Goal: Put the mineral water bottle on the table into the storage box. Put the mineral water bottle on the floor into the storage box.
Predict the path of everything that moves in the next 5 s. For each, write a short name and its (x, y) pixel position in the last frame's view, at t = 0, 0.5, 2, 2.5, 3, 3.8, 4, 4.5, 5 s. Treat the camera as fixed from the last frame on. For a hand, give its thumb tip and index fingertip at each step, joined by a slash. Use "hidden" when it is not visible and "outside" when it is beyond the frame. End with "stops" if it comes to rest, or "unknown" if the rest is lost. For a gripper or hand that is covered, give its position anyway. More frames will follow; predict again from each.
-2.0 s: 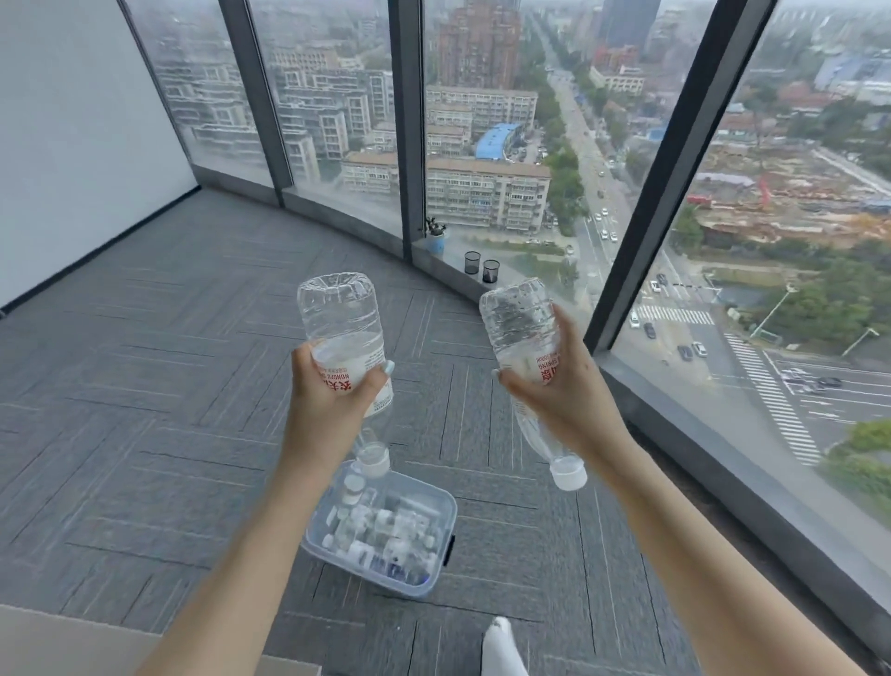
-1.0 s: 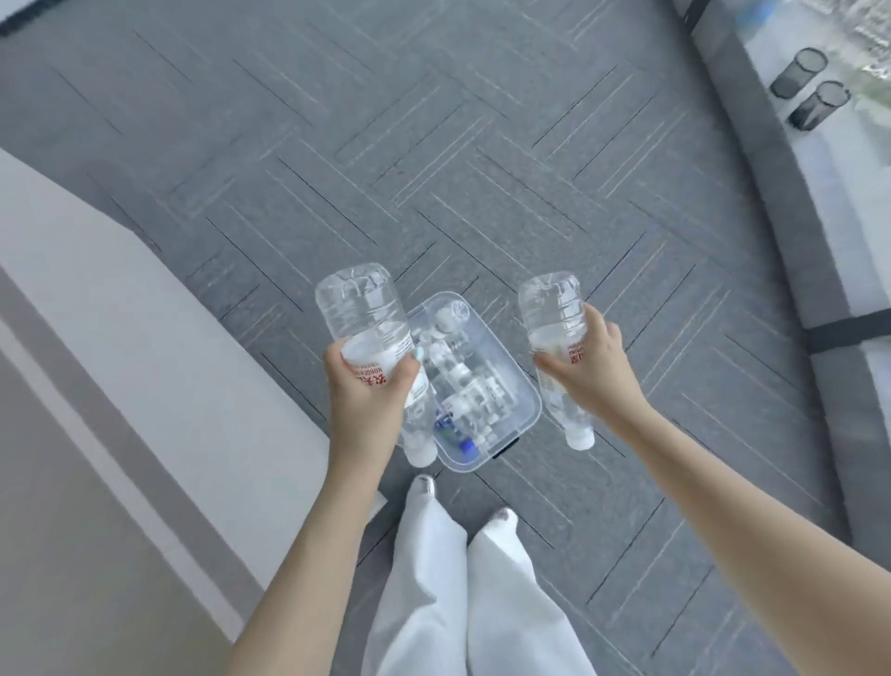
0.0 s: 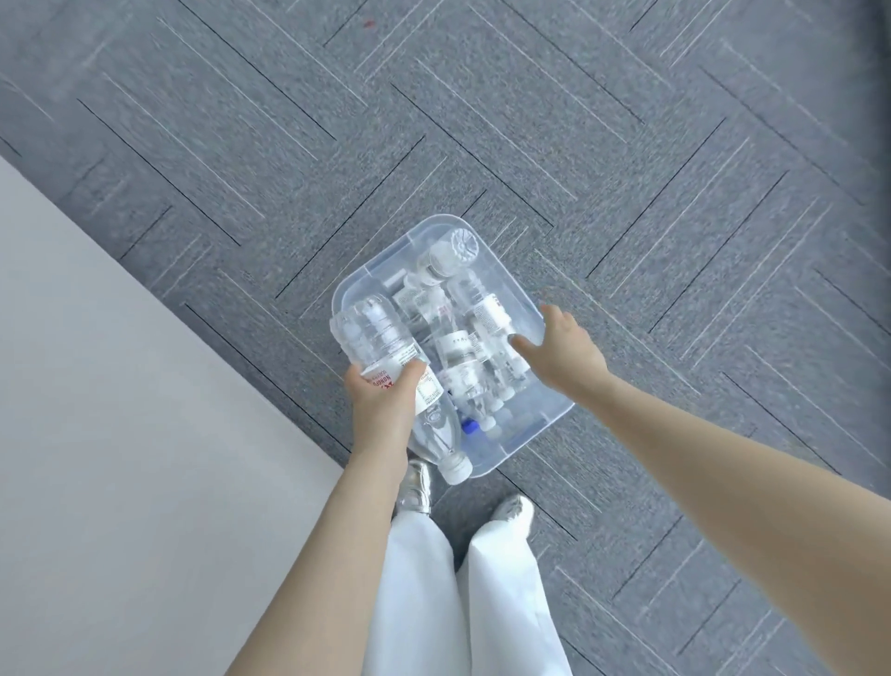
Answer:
clear water bottle with red-lettered white label: (401, 382) (451, 409) hidden hidden hidden hidden hidden hidden hidden
left hand: (420, 358)/(365, 354) (417, 373)/(382, 368) unknown
right hand: (509, 334)/(541, 306) (506, 347)/(533, 322) unknown

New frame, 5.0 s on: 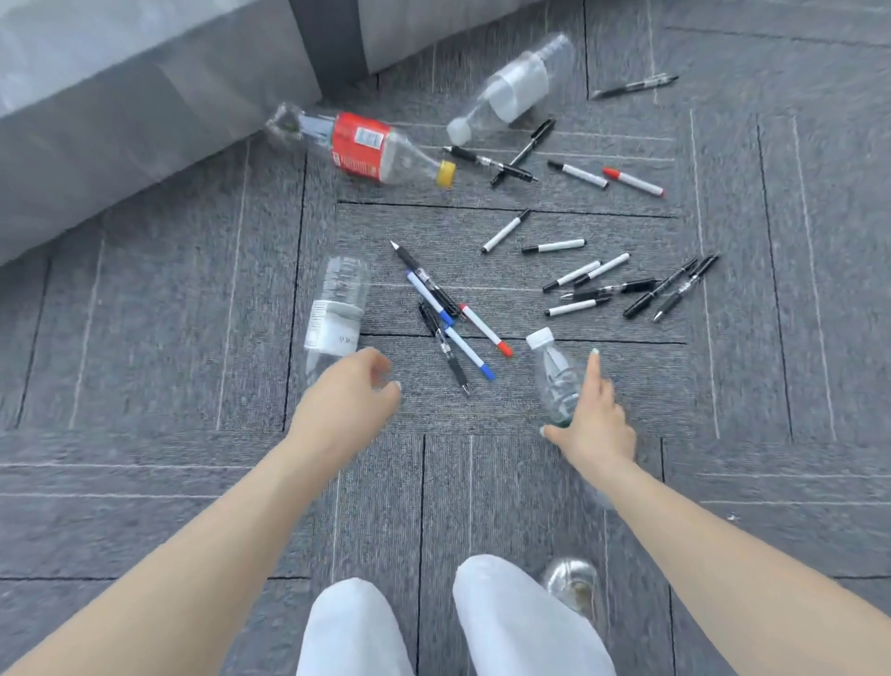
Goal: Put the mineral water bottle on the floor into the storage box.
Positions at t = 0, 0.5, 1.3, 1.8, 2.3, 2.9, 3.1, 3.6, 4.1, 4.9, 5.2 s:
clear water bottle with white label: (336, 325) (335, 332) (120, 156) hidden hidden hidden hidden hidden hidden hidden hidden
clear water bottle with green label: (574, 414) (564, 396) (529, 334) hidden hidden hidden hidden hidden hidden hidden hidden
left hand: (396, 375)/(384, 353) (382, 298)/(299, 263) (160, 71)/outside unknown
right hand: (538, 427)/(600, 350) (535, 403)/(581, 324) (473, 366)/(559, 154) unknown

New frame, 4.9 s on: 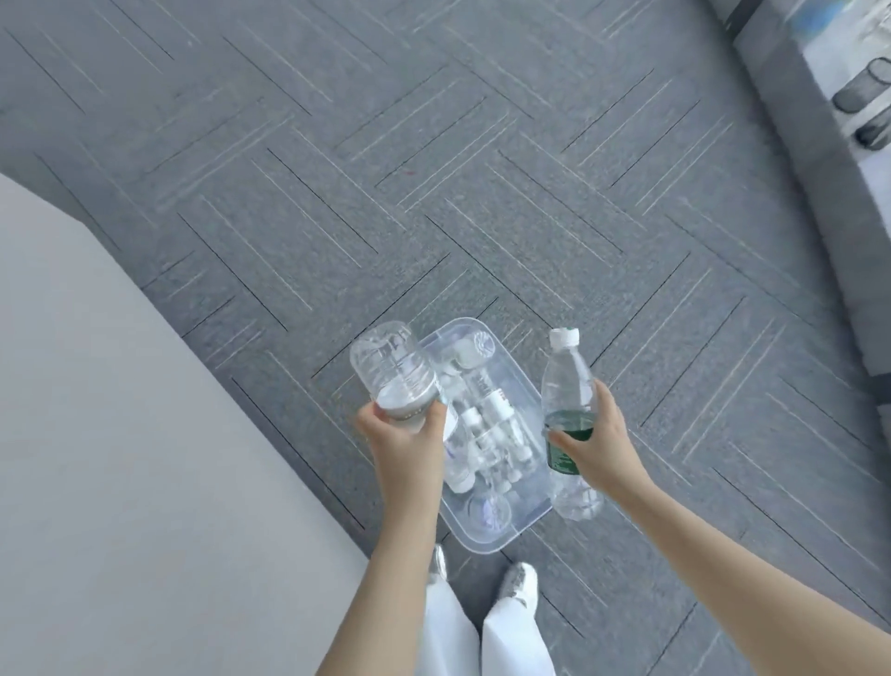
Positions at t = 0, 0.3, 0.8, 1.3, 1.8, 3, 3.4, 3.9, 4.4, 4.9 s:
clear water bottle with white label: (412, 401) (423, 405) (427, 399) (453, 403) (453, 403) hidden hidden hidden hidden hidden
clear water bottle with green label: (571, 428) (528, 447) (512, 452) stops
left hand: (437, 400)/(399, 398) (442, 407)/(412, 402) (436, 388)/(418, 392) (490, 390)/(475, 360) (726, 242)/(726, 212) unknown
right hand: (543, 430)/(586, 377) (506, 447)/(541, 402) (518, 447)/(553, 422) (552, 421)/(559, 403) outside unknown

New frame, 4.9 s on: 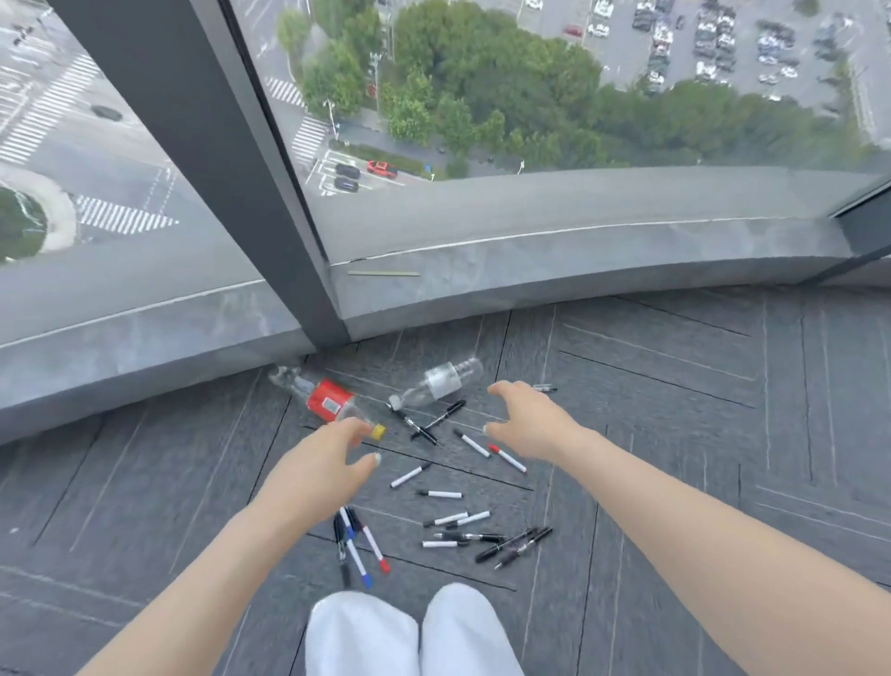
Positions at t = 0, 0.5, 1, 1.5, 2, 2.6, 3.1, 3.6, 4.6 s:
small clear bottle with white label and cap: (440, 382) (440, 382) (448, 382) (459, 370) (461, 372) outside hidden hidden hidden
left hand: (379, 446)/(375, 417) (328, 440)/(330, 419) (349, 414)/(351, 378) (336, 436)/(352, 385) (352, 416)/(326, 387) unknown
right hand: (487, 422)/(486, 383) (442, 405)/(420, 358) (454, 393)/(438, 363) (459, 386)/(462, 350) (440, 384)/(474, 354) unknown

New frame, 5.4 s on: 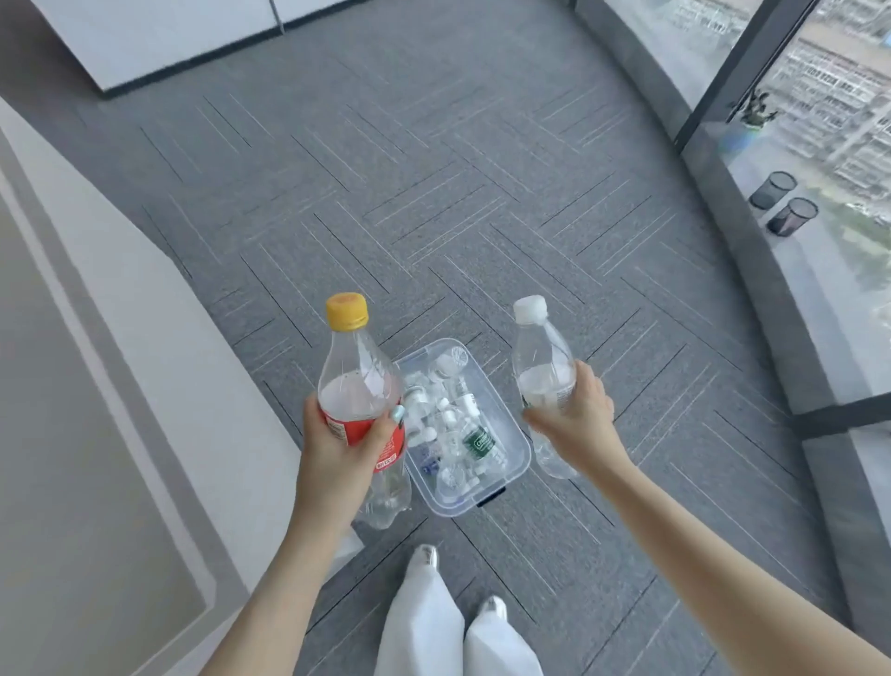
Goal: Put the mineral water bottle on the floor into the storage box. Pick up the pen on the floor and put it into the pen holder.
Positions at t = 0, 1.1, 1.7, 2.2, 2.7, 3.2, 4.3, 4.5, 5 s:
bottle with red label and yellow cap: (363, 420) (398, 379) (437, 396) (445, 380) (445, 380) hidden hidden hidden hidden
small clear bottle with white label and cap: (546, 387) (488, 420) (488, 420) (488, 420) (488, 420) hidden hidden hidden hidden
left hand: (404, 413)/(353, 384) (411, 377)/(393, 374) (439, 382)/(420, 392) (428, 383)/(418, 379) (492, 269)/(493, 265) outside unknown
right hand: (524, 413)/(558, 361) (475, 409)/(499, 383) (482, 426)/(505, 401) (497, 422)/(515, 397) (627, 371)/(628, 354) outside unknown

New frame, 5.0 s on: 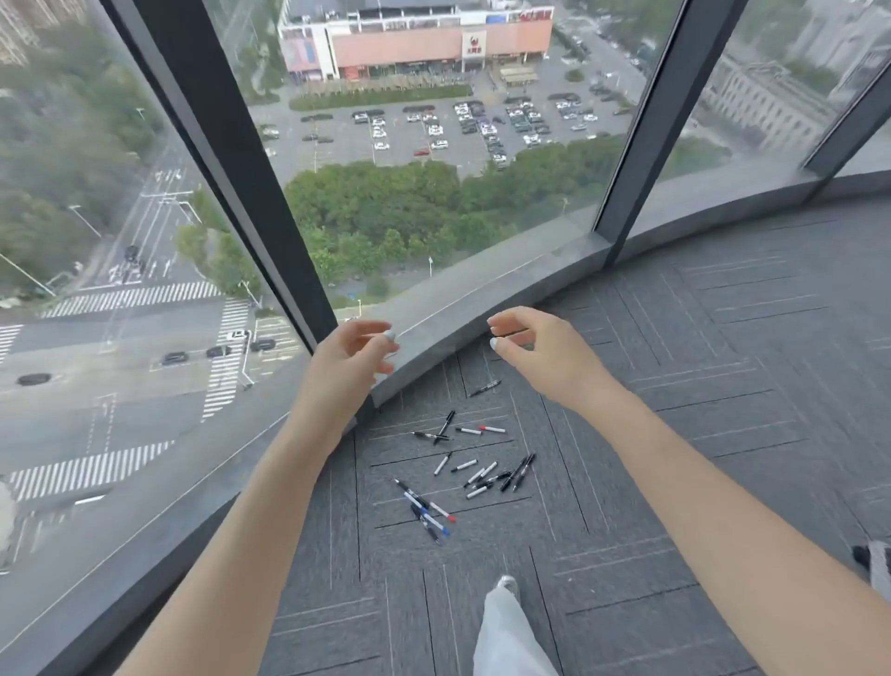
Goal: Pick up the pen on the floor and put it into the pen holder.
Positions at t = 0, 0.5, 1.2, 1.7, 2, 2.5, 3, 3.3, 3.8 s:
bunch of mostly black pens: (437, 433) (437, 433) (437, 433) (447, 426) (442, 442) (445, 449) (466, 416) (486, 390) (491, 399)
bunch of white markers with red and black caps: (482, 429) (482, 429) (482, 429) (476, 423) (468, 437) (482, 439) (500, 442) stops
left hand: (387, 328)/(395, 321) (428, 373)/(430, 372) (437, 440)/(435, 421) (440, 437)/(439, 431) (442, 448)/(437, 450) (445, 459)/(442, 452) (465, 420)/(462, 418) (482, 393)/(482, 390) (487, 408)/(483, 406)
right hand: (494, 337)/(485, 321) (486, 376)/(483, 371) (489, 430)/(489, 416) (479, 420)/(480, 419) (472, 439)/(470, 431) (488, 440)/(489, 442) (498, 442)/(506, 446) (497, 436)/(506, 448) (502, 434)/(506, 446)

